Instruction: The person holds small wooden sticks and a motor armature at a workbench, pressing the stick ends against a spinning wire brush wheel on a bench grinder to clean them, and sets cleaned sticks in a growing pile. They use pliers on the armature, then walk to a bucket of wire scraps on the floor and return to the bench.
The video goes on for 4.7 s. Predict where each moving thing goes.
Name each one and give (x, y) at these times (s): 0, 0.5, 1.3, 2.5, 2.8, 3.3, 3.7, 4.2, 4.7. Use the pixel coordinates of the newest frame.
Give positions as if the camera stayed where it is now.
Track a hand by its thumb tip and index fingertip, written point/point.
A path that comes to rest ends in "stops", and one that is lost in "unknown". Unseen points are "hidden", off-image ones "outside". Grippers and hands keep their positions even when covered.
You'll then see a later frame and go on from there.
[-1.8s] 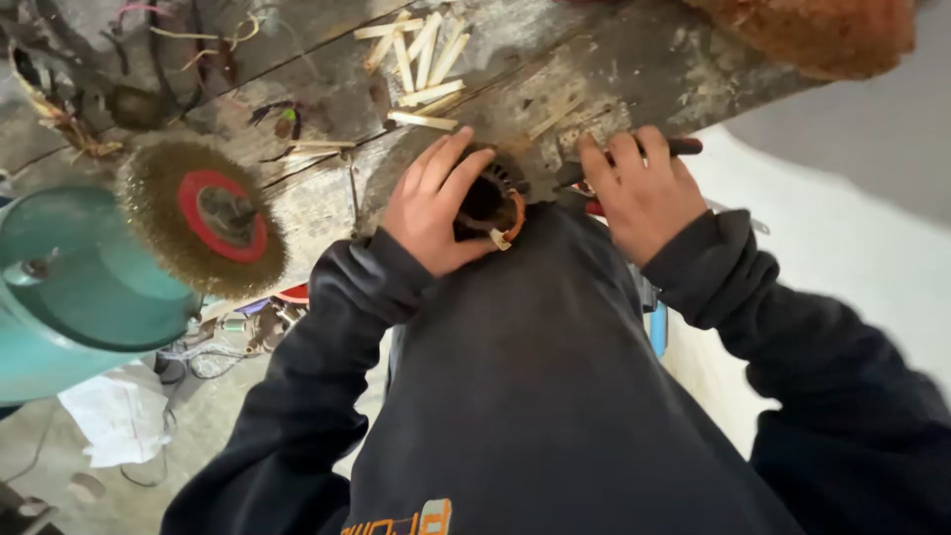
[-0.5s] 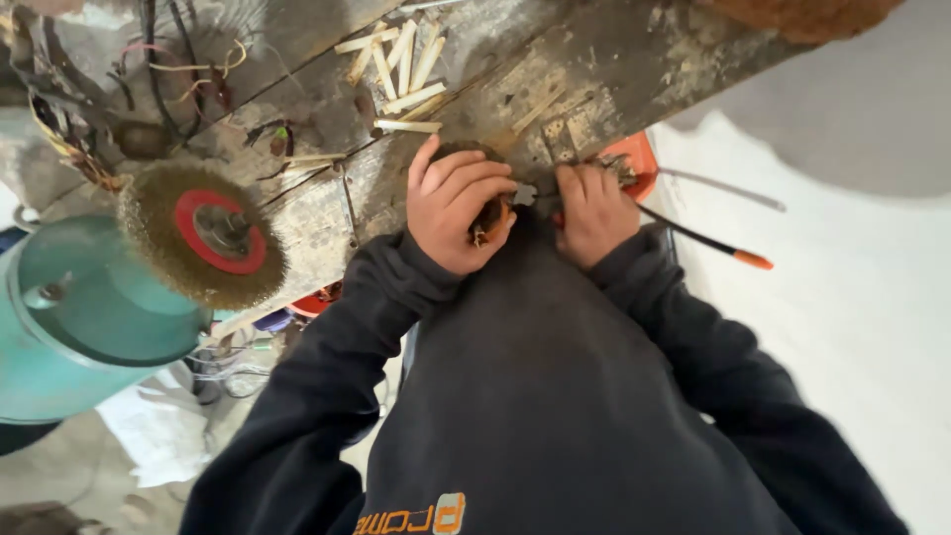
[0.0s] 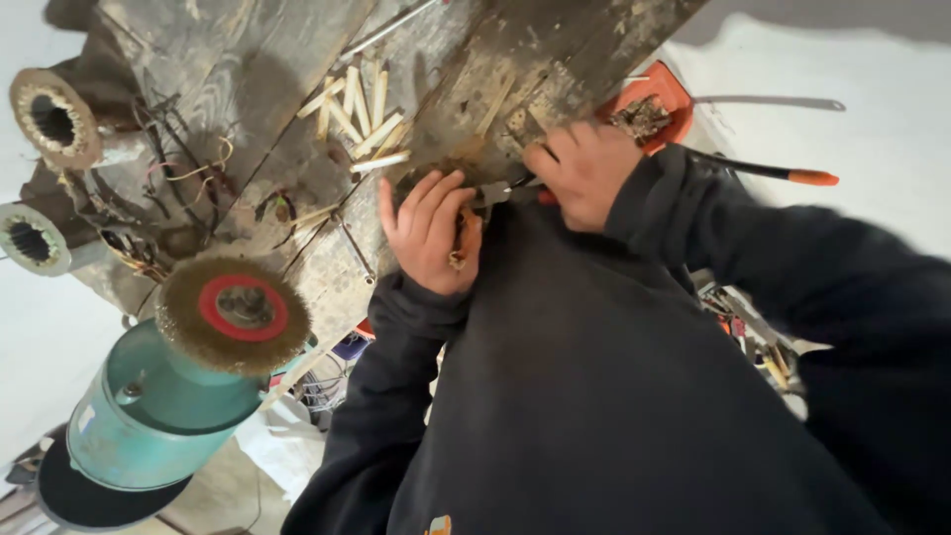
dark round slotted motor stator: (449, 201) (467, 240) stops
red and black pliers: (523, 190) (504, 182) hidden hidden hidden (526, 187) stops
short copper wire coil: (465, 238) (371, 285) (377, 217) (433, 181) (400, 174) (382, 342) hidden hidden hidden
thin cream insulation stick: hidden hidden (427, 179) (467, 159) hidden hidden hidden hidden (520, 159)
left hand: (472, 216)/(466, 188) (397, 257)/(378, 230) (374, 218)/(369, 182) (415, 197)/(409, 210) (387, 180)/(411, 196) (394, 377)/(410, 358) (452, 378)/(452, 378) (441, 309)/(437, 304) (463, 316)/(454, 300)
right hand: (557, 191)/(536, 156) (538, 185)/(495, 125) (422, 190)/(425, 195) (453, 143)/(464, 174) (419, 161)/(398, 155) (428, 158)/(388, 131) (435, 139)/(425, 123) (595, 11)/(602, 14) (536, 158)/(521, 140)

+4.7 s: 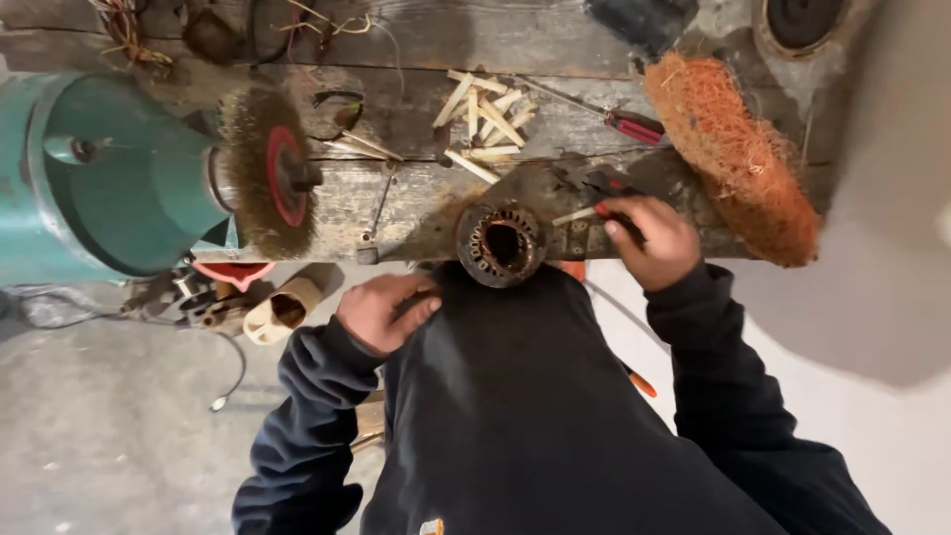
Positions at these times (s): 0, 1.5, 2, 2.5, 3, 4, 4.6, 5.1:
red and black pliers: (612, 190) (575, 269) (587, 266) (574, 282) (548, 285) (560, 284) (552, 284) (576, 266)
thin cream insulation stick: (575, 217) (582, 197) stops
left hand: (436, 307)/(430, 286) (488, 275)/(485, 245) (496, 281)/(492, 244) (515, 230)/(515, 202) (512, 234)/(510, 215) (483, 225)/(506, 207) (479, 238)/(509, 208) (468, 235)/(501, 207)
right hand: (605, 229)/(602, 208) (570, 298)/(580, 256) (610, 276)/(617, 227) (600, 302)/(609, 254) (555, 317)/(570, 280) (575, 308)/(594, 264) (552, 306)/(575, 270) (604, 279)/(615, 221)

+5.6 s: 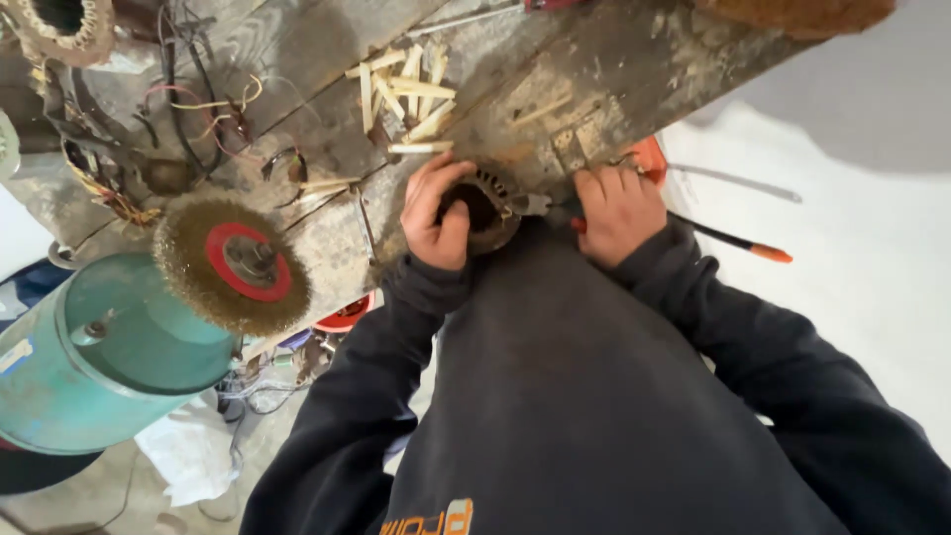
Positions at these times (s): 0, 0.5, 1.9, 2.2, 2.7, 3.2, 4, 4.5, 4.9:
dark round slotted motor stator: (478, 210) (475, 202) (495, 219) (492, 223) (483, 226) (470, 223) (462, 220) (456, 195) (460, 172)
red and black pliers: (562, 208) (565, 215) (571, 217) (572, 226) (573, 208) (520, 142) (615, 181) (570, 213) (557, 203)
left hand: (455, 207)/(464, 169) (453, 206)/(463, 168) (512, 175)/(498, 181) (489, 171)/(495, 190) (442, 209)/(469, 172) (439, 264)/(443, 231) (489, 266)/(429, 192) (482, 243)/(394, 196) (461, 219)/(434, 156)
right hand: (584, 214)/(580, 168) (602, 217)/(584, 161) (580, 236)/(586, 193) (592, 240)/(589, 189) (560, 251)/(550, 237) (547, 192)/(512, 170) (623, 240)/(587, 206) (596, 232)/(577, 177) (594, 216)/(590, 160)

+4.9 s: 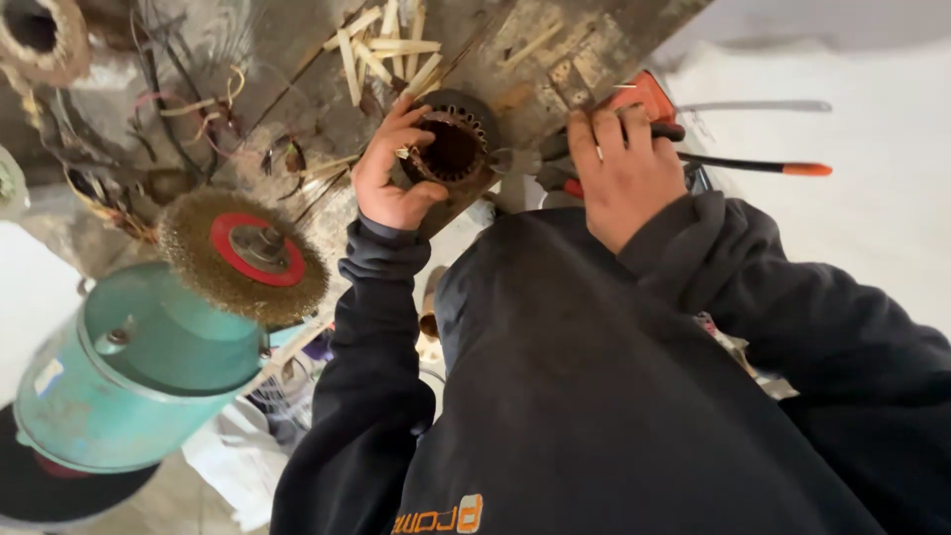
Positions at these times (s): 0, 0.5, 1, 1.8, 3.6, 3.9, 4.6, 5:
dark round slotted motor stator: (452, 144) (466, 167) (459, 162) (453, 167) hidden (468, 188) (463, 164) (459, 170)
red and black pliers: (554, 160) (561, 177) (547, 176) (537, 178) hidden hidden (559, 131) (551, 162)
left hand: (459, 191)/(423, 132) (468, 202)/(438, 170) (464, 195)/(439, 172) (439, 199)/(433, 166) unknown
right hand: (594, 169)/(582, 109) (596, 175)/(580, 119) (582, 171)/(585, 132) (580, 178)/(572, 128) unknown

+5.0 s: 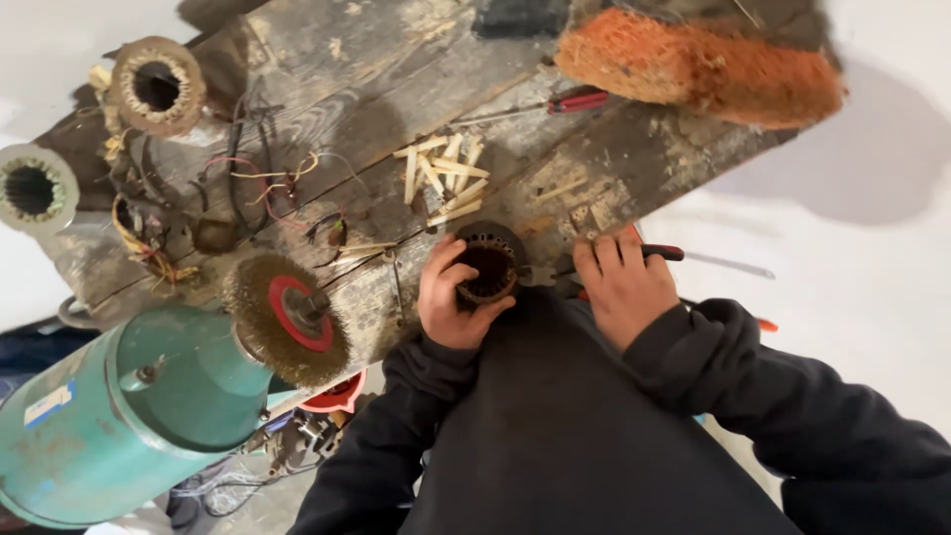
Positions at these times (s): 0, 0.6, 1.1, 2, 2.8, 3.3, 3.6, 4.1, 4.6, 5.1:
dark round slotted motor stator: (484, 266) (483, 266) (472, 266) (492, 268) (481, 265) (509, 261) (515, 270) stops
red and black pliers: (569, 275) (567, 281) (575, 267) (561, 273) (561, 192) (573, 175) stops
long copper wire coil: hidden hidden hidden hidden hidden (543, 260) (476, 338) (478, 353) (489, 306) (439, 282)
cream insulation stick: hidden hidden hidden hidden hidden (555, 240) (482, 309) (481, 338) (509, 281) hidden
left hand: (510, 299)/(470, 272) (502, 293)/(470, 275) (498, 304)/(466, 296) (532, 285)/(510, 297) (525, 275)/(505, 296) (558, 260)/(541, 286) (481, 365)/(488, 374) (474, 366)/(474, 363) (471, 326)/(469, 326) (449, 319)/(471, 295)
right hand: (599, 279)/(586, 236) (582, 290)/(577, 246) (592, 271)/(586, 220) (579, 276)/(572, 249) (582, 215)/(549, 159) (526, 277)/(472, 232) (548, 303)/(482, 235) (495, 351)/(472, 324) (521, 288)/(509, 269) (491, 180)/(462, 154)

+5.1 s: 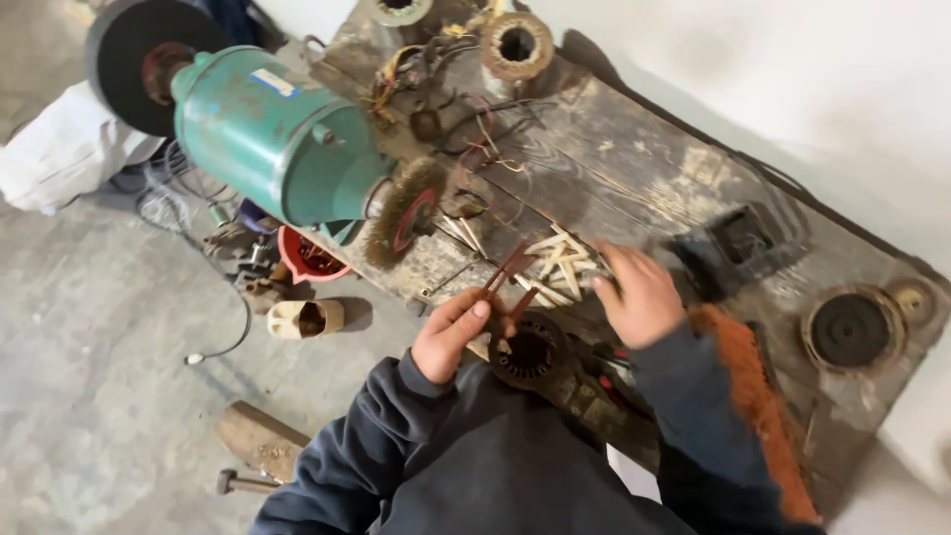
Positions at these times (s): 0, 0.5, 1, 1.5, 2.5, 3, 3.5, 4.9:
long copper wire coil: (504, 282) (523, 309) (553, 283) (547, 300) (624, 268) (562, 348) (465, 244) (522, 220)
left hand: (482, 304)/(504, 311) (501, 300)/(510, 320) (525, 285)/(533, 288) (507, 280)/(522, 288) (603, 331)/(617, 313) (537, 433)/(517, 425) (428, 363)/(421, 350) (527, 281)/(537, 314)
right hand: (591, 283)/(598, 252) (569, 315)/(597, 286) (571, 288)/(561, 288) (561, 324)/(555, 318) (633, 308)/(625, 295) (540, 403)/(563, 392) (696, 375)/(675, 368) (567, 303)/(572, 293)

